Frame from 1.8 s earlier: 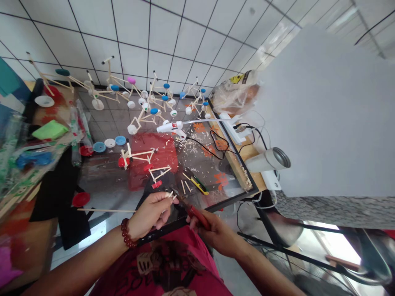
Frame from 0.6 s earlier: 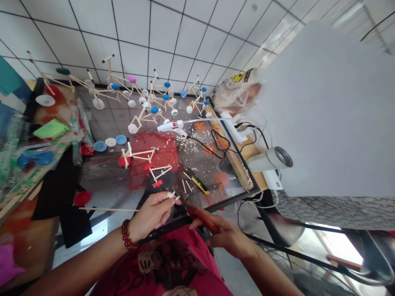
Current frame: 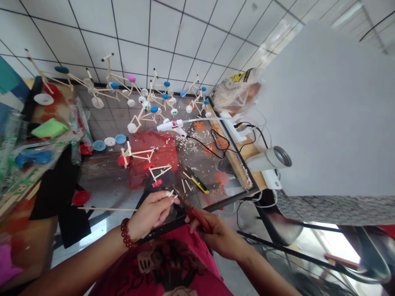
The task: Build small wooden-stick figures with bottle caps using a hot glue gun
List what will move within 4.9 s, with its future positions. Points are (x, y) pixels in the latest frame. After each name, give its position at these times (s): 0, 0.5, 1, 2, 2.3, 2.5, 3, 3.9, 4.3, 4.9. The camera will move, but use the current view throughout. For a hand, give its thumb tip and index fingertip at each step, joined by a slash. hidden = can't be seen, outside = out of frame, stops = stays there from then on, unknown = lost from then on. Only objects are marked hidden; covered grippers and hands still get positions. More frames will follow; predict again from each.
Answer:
red-handled cutting pliers: (194, 213) (194, 212) (216, 176) (220, 179) stops
bunch of short wooden sticks: (170, 195) (170, 195) (168, 194) (179, 206) (181, 211) (182, 215) (180, 202) (179, 204) (177, 206) (176, 206)
left hand: (177, 195)/(179, 204) (178, 197)/(182, 199) (176, 194)/(181, 195) (181, 207)/(182, 215) (178, 211)/(181, 217) (182, 213)/(185, 218) (184, 202)/(180, 211) (185, 204)/(183, 216) (182, 203)/(184, 211) (183, 203)/(185, 208)
right hand: (205, 240)/(192, 236) (198, 239)/(196, 235) (214, 186)/(217, 178) (190, 207)/(183, 206) (191, 212)/(185, 215) (192, 217)/(189, 222) (189, 205)/(188, 202) (184, 204)/(182, 208) (193, 199)/(187, 201) (171, 222)/(175, 190)

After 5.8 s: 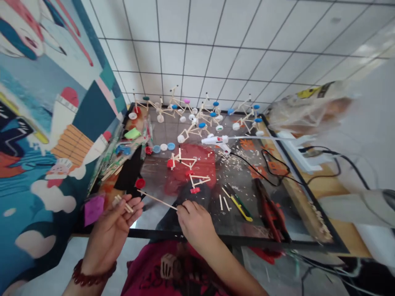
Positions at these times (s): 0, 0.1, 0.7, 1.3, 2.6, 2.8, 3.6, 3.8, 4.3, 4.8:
bunch of short wooden sticks: (125, 205) (130, 201) (186, 195) (202, 197) (230, 214) (228, 212) (226, 215) (224, 215) (218, 207) (214, 206)
long wooden stick: (160, 201) (163, 202) (199, 210) (212, 207) (240, 181) (241, 178) (237, 182) (238, 184) (224, 180) (222, 178)
left hand: (129, 200)/(129, 199) (133, 197)/(134, 194) (189, 191)/(191, 188) (206, 192)/(207, 190) (242, 215)/(246, 222) (239, 215)/(242, 222) (238, 220)/(241, 227) (239, 222)/(241, 231) (227, 206)/(233, 213) (224, 206)/(229, 214)
right hand: (180, 212)/(178, 213) (187, 214)/(183, 217) (219, 236)/(214, 241) (202, 214)/(201, 204) (230, 223)/(249, 206) (229, 221)/(242, 201) (231, 211)/(221, 207) (222, 209)/(220, 212) (259, 207)/(273, 209) (268, 216)/(261, 222)

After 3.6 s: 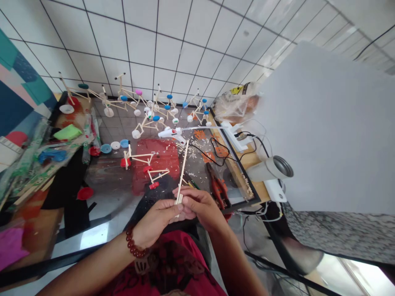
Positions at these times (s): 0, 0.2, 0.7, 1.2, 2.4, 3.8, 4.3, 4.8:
red-handled cutting pliers: (218, 187) (218, 187) (216, 183) (215, 190) (190, 210) (195, 211) (191, 210) (183, 207)
bunch of short wooden sticks: (179, 204) (178, 204) (173, 198) (171, 198) (173, 211) (176, 209) (173, 210) (168, 207)
long wooden stick: (183, 172) (184, 173) (175, 174) (175, 172) (188, 185) (188, 183) (188, 183) (178, 174)
left hand: (188, 205)/(192, 210) (189, 207)/(192, 214) (180, 195)/(186, 200) (179, 195)/(184, 201) (182, 212)/(184, 222) (183, 210)/(184, 220) (181, 199)/(179, 218) (173, 186)/(172, 217)
right hand: (182, 199)/(176, 197) (175, 199)/(175, 202) (209, 188)/(219, 187) (214, 193)/(211, 199) (192, 222)/(192, 225) (197, 227)/(191, 219) (198, 223)/(191, 215) (189, 219)/(183, 207)

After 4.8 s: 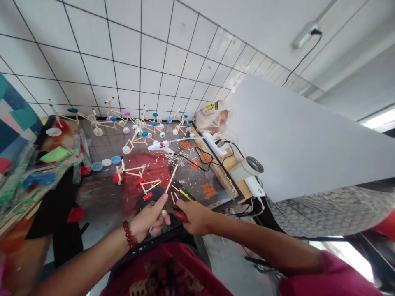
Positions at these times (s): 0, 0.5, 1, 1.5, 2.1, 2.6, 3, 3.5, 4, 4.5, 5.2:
red-handled cutting pliers: (178, 213) (176, 207) (203, 186) stops
bunch of short wooden sticks: (164, 214) (162, 206) (158, 208) (165, 209) (167, 216) (167, 219) (167, 219) (167, 220) (167, 221) (167, 220) (165, 214)
left hand: (167, 193)/(168, 224) (163, 182)/(169, 211) (162, 204)/(164, 193) (171, 202)/(175, 196) (179, 212)/(179, 203) (176, 215)/(179, 212) (175, 215)/(179, 211) (175, 213)/(179, 212) (176, 215)/(180, 215) (176, 214)/(180, 213) (173, 209)/(179, 206)
right hand: (185, 224)/(178, 214) (182, 215)/(176, 206) (200, 194)/(206, 188) (183, 218)/(192, 186) (167, 233)/(164, 204) (169, 233)/(164, 201) (167, 240)/(163, 200) (167, 235)/(161, 208) (167, 236)/(161, 206) (168, 233)/(162, 206) (169, 222)/(170, 196)

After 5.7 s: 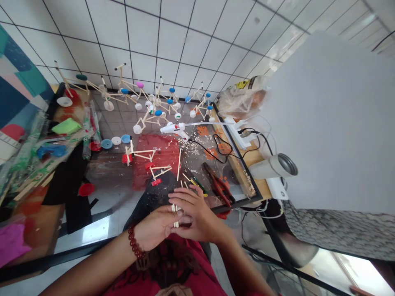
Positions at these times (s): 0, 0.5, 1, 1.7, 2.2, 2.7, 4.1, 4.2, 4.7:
bunch of short wooden sticks: (175, 215) (176, 218) (181, 226) (177, 208) (176, 209) (182, 225) (175, 205) (174, 204) (177, 211)
left hand: (187, 213)/(190, 214) (188, 217)/(189, 217) (188, 223)/(192, 226) (184, 207)/(184, 207) (185, 210)/(184, 210) (193, 223)/(191, 228) (183, 202)/(183, 205) (182, 200)/(182, 203) (185, 207)/(185, 213)
right hand: (174, 228)/(168, 202) (175, 229)/(167, 208) (182, 230)/(174, 213) (179, 216)/(182, 194) (176, 221)/(182, 191) (178, 210)/(178, 212) (185, 213)/(196, 191) (201, 202)/(211, 187) (219, 192)/(219, 198)

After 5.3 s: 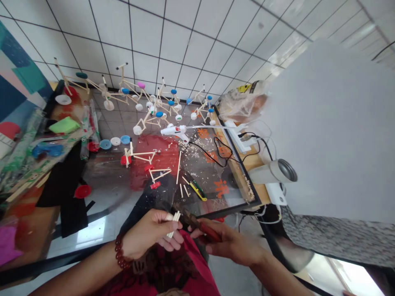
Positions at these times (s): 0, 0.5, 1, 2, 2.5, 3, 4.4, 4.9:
red-handled cutting pliers: (200, 226) (195, 229) (193, 230) (198, 221) (199, 217) (195, 195) (191, 202) (190, 204)
bunch of short wooden sticks: (174, 224) (172, 229) (170, 228) (179, 221) (173, 208) (176, 191) (175, 193) (174, 194)
left hand: (185, 222)/(182, 230) (183, 229)/(180, 237) (183, 229)/(179, 236) (191, 223)/(185, 230) (184, 213)/(179, 216) (183, 192)/(178, 200) (181, 190)/(175, 202) (181, 190)/(173, 200)

